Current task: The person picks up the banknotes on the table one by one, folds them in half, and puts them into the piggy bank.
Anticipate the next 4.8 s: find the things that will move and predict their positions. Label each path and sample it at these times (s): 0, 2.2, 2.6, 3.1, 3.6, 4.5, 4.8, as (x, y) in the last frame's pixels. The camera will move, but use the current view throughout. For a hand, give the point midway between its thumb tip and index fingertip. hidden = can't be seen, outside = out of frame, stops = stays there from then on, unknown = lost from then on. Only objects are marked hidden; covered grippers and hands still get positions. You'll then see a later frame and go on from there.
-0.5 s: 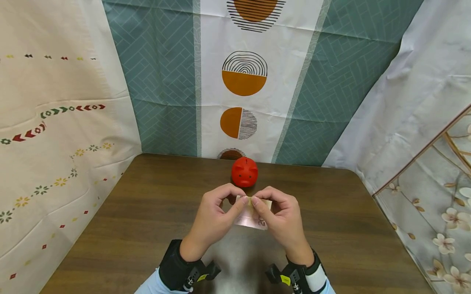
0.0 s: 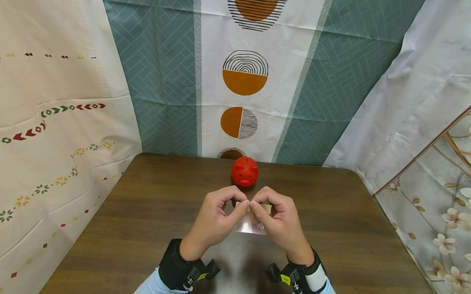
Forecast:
folded banknote: (251, 219) (251, 193) (252, 194) (252, 193) (252, 199) (251, 202) (251, 211)
left hand: (245, 206) (233, 190) (234, 192) (234, 192) (235, 195) (239, 197) (245, 204)
right hand: (248, 205) (263, 193) (264, 193) (264, 192) (267, 195) (263, 196) (252, 204)

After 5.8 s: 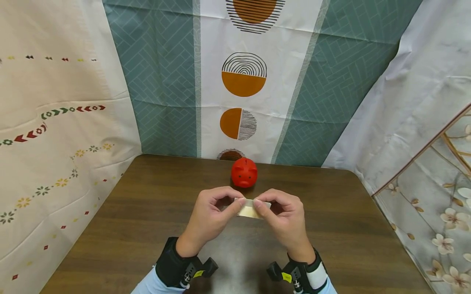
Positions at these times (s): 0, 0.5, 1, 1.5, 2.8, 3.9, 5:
folded banknote: (249, 209) (248, 207) (248, 206) (248, 208) (246, 212) (249, 205) (248, 191)

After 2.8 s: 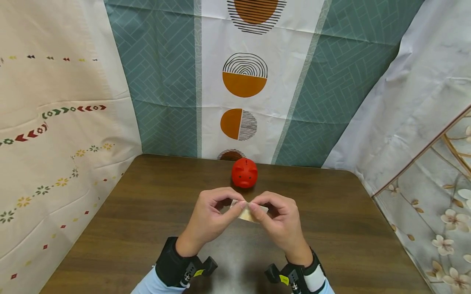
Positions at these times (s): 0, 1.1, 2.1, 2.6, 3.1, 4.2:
folded banknote: (247, 212) (250, 206) (249, 192) (249, 209) (249, 209) (250, 204)
right hand: (249, 207) (259, 201) (254, 197) (251, 207) (249, 209) unknown

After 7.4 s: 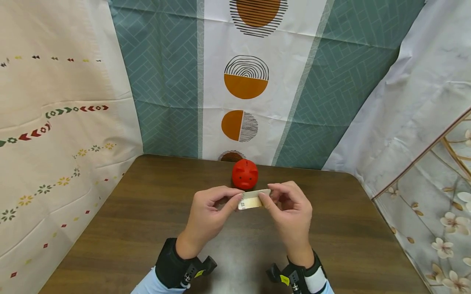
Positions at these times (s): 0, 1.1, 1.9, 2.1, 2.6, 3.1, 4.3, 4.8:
folded banknote: (252, 199) (250, 207) (251, 206) (251, 206) (250, 204) (248, 198) (251, 208) (251, 209)
left hand: (242, 199) (246, 206) (243, 204) (241, 203) (237, 201) (236, 195) (246, 208) (244, 208)
right hand: (261, 194) (249, 206) (255, 202) (256, 202) (260, 201) (256, 200) (250, 209) (253, 211)

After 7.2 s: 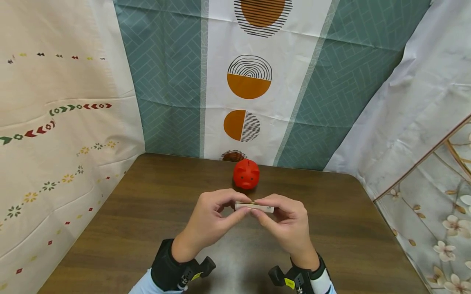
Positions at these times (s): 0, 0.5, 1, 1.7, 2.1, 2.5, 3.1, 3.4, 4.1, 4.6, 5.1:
left hand: (248, 209) (247, 208) (242, 204) (239, 202) (242, 200) (247, 208) (248, 210) (245, 208) (240, 201) (247, 206) (247, 207)
right hand: (252, 210) (255, 209) (259, 206) (265, 202) (261, 211) (254, 208) (252, 211) (254, 210) (261, 204) (258, 203) (255, 204)

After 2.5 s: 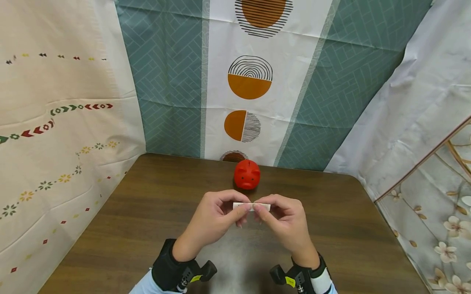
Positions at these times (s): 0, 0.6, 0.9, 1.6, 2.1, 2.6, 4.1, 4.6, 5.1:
left hand: (247, 208) (248, 210) (246, 207) (240, 201) (248, 206) (248, 206) (243, 200) (247, 204) (246, 204)

